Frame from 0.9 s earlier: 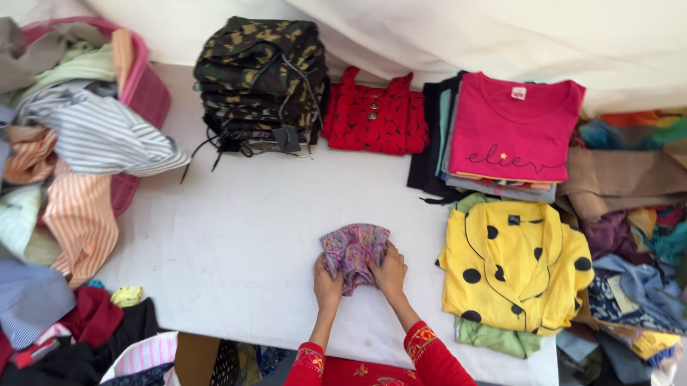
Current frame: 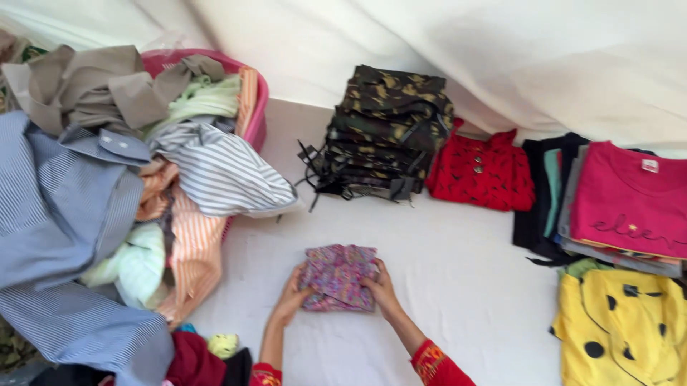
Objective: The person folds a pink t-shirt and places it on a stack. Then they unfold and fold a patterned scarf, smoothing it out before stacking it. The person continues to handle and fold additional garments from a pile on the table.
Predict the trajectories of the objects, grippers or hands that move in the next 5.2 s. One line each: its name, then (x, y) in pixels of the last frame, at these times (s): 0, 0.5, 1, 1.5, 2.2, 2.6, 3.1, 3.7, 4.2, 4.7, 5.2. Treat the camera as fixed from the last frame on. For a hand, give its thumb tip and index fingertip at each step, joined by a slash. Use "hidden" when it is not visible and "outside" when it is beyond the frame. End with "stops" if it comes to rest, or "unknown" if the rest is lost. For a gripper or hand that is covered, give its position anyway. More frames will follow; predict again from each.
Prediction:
purple paisley scarf: (339, 279) (273, 239) (263, 243) (278, 242) stops
left hand: (318, 287)/(308, 261) (268, 237)/(254, 221) (284, 240)/(260, 219) (295, 258)/(279, 238) (459, 304)/(446, 283) (458, 305)/(447, 286) (456, 308)/(445, 290) stops
right hand: (363, 279)/(370, 259) (287, 252)/(306, 229) (285, 273)/(294, 243) (383, 357)/(386, 321) (632, 377)/(636, 374) outside outside (681, 324)/outside (647, 318)/(645, 321) outside (671, 318)/(674, 307)

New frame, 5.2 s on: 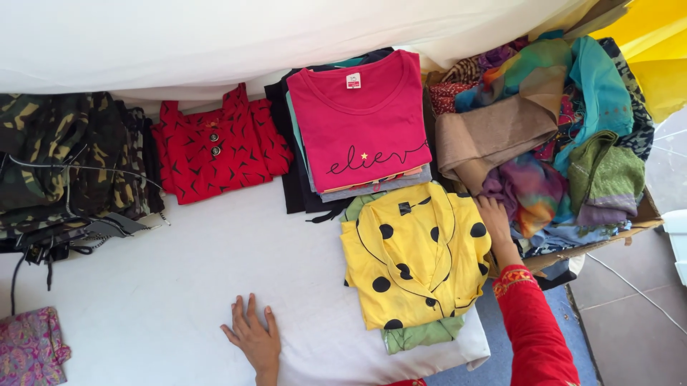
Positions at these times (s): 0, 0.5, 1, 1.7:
brown sheer scarf: (499, 129) (499, 141) (576, 162) (576, 162)
right hand: (476, 210)/(476, 200) (469, 164)/(467, 147) (484, 129)/(480, 112) (464, 141)/(464, 134)

